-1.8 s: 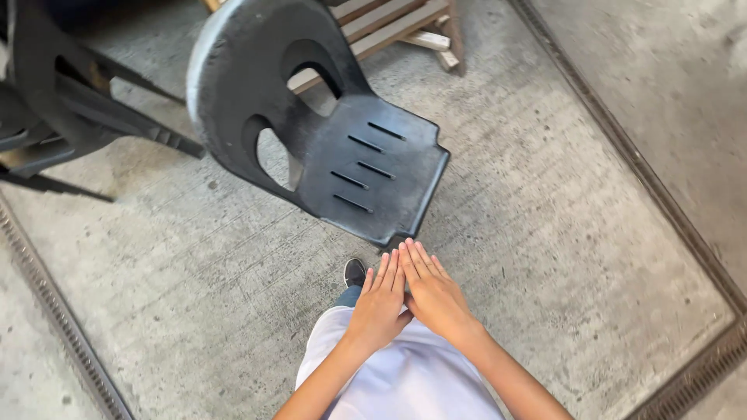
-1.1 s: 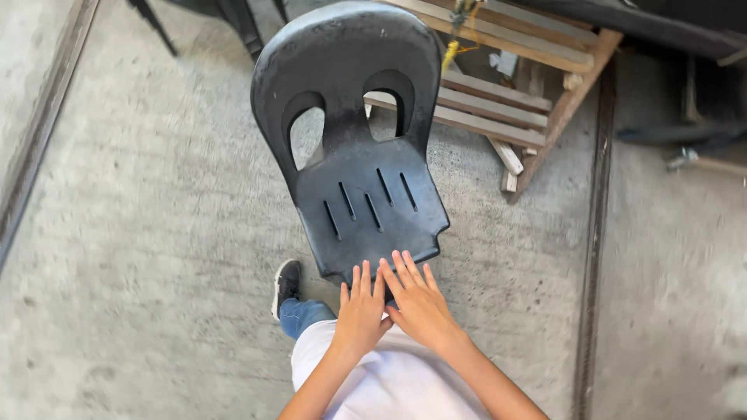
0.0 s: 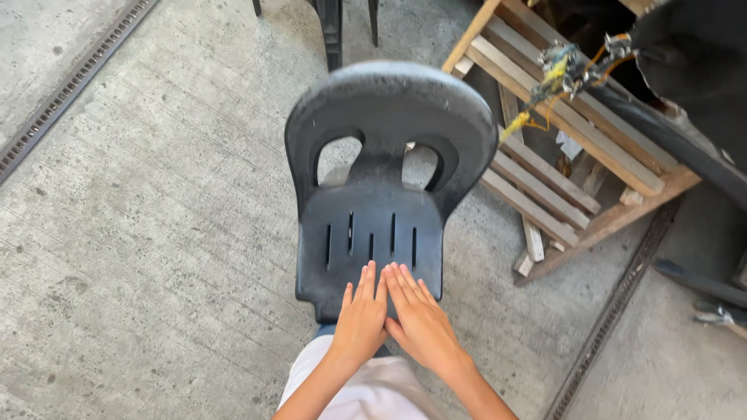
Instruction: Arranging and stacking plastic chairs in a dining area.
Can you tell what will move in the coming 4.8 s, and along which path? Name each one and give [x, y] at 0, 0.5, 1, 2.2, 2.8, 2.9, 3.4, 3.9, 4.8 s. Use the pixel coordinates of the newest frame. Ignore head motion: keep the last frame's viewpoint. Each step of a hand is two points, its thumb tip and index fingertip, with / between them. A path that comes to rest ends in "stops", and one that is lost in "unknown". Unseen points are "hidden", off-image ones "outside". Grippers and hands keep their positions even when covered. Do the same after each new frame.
black plastic chair: [373, 192] [373, 192] [378, 204] [385, 223] [389, 340] [382, 368] outside outside [103, 353]
left hand: [381, 317]/[383, 270] [393, 134]/[391, 85] [393, 103]/[392, 93] [430, 199]/[418, 180] outside outside outside outside outside
right hand: [389, 321]/[389, 271] [395, 138]/[391, 73] [392, 108]/[399, 96] [411, 224]/[429, 199] outside outside outside outside outside

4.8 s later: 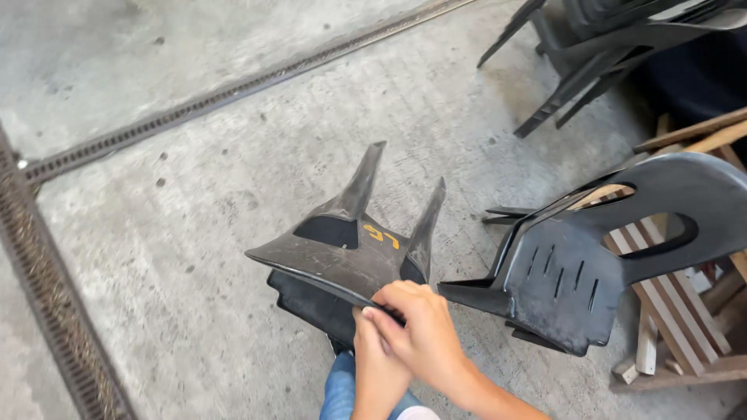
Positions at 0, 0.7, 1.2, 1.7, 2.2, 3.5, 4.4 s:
black plastic chair: [364, 257] [288, 231] [142, 250] [130, 102] outside outside outside
left hand: [410, 328]/[387, 311] [289, 308]/[296, 288] [226, 339]/[230, 303] [227, 204]/[227, 177] outside outside outside
right hand: [370, 317]/[379, 317] [300, 253]/[303, 253] [239, 290]/[234, 284] [249, 173]/[244, 167] outside outside outside

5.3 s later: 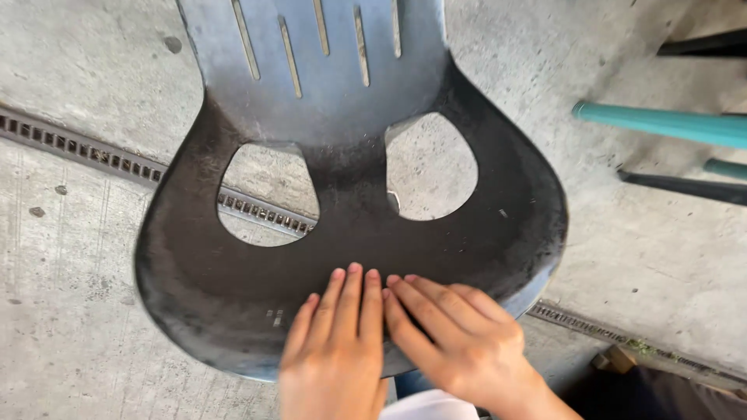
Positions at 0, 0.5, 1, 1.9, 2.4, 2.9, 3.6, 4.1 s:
black plastic chair: [338, 134] [347, 168] [326, 54] hidden hidden hidden hidden hidden
left hand: [373, 350]/[369, 276] [391, 303]/[392, 275] [385, 293]/[382, 265] [372, 48]/outside outside outside outside outside
right hand: [397, 316]/[391, 297] [412, 292]/[409, 291] [403, 267]/[394, 263] outside outside outside outside outside

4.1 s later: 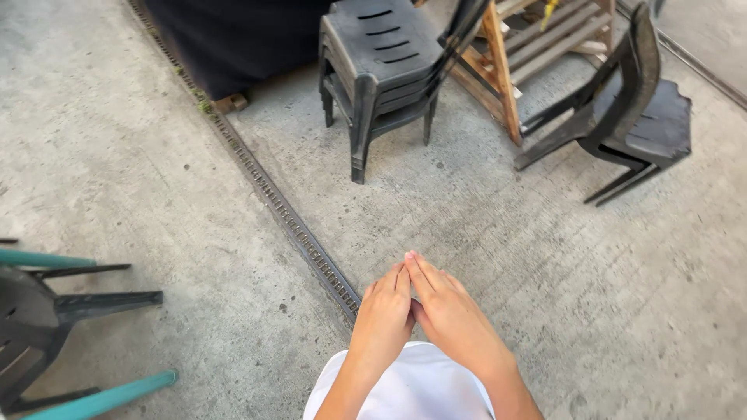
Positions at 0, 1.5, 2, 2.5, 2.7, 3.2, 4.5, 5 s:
left hand: [406, 309]/[408, 264] [367, 219]/[367, 204] [386, 114]/[395, 91] [373, 59]/[393, 46] [357, 38]/[381, 23] [350, 33]/[367, 25] [643, 84]/[674, 69] outside
right hand: [412, 306]/[410, 259] [368, 214]/[365, 185] [386, 102]/[393, 79] [377, 46]/[400, 25] [359, 26]/[385, 3] [350, 25]/[376, 9] [657, 74]/[683, 60] outside

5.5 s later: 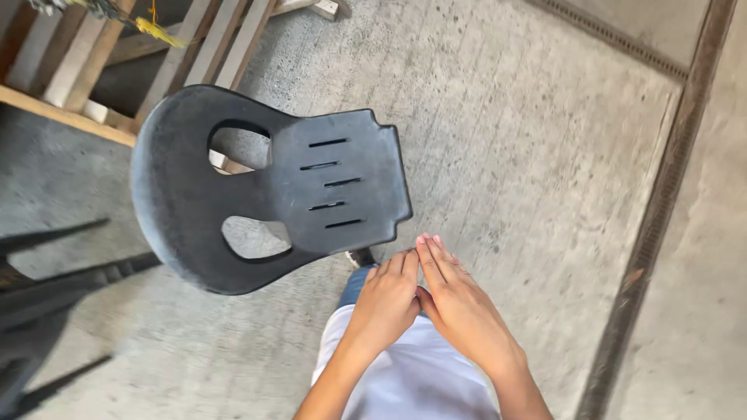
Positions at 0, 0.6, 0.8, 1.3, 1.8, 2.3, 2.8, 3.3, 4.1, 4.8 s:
black plastic chair: [286, 187] [286, 187] [286, 187] [286, 187] [286, 187] [278, 178] [293, 181] [334, 162] [504, 167] [597, 253]
left hand: [410, 295]/[416, 252] [432, 205]/[409, 183] [462, 187]/[434, 174] [458, 197]/[427, 193] [261, 241]/[229, 247] [198, 213]/[164, 222] [245, 206]/[227, 215] [356, 159]/[337, 168] outside outside
right hand: [419, 294]/[421, 243] [437, 204]/[403, 171] [464, 181]/[416, 163] [454, 199]/[404, 199] [263, 225]/[209, 235] [197, 205]/[182, 213] [240, 198]/[222, 205] [345, 151]/[332, 160] outside outside

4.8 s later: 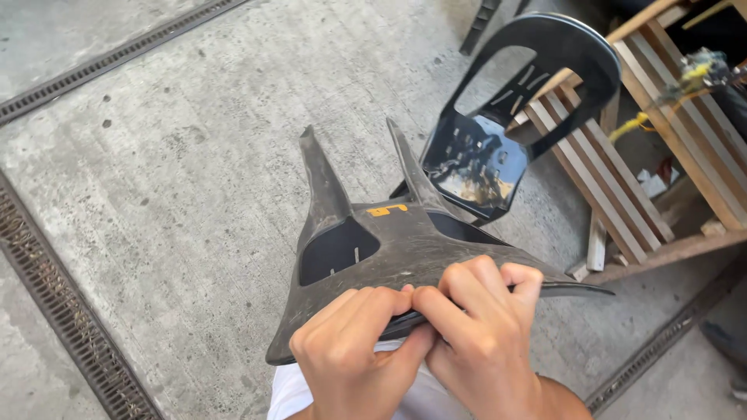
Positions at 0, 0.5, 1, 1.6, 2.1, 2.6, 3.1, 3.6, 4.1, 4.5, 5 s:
black plastic chair: [403, 239] [296, 165] [203, 73] outside outside outside outside outside outside outside [75, 16]
left hand: [426, 318]/[410, 305] [207, 165]/[175, 150] outside outside outside outside outside outside unknown
right hand: [417, 298]/[416, 308] [213, 161]/[194, 155] outside outside outside outside outside outside outside outside outside

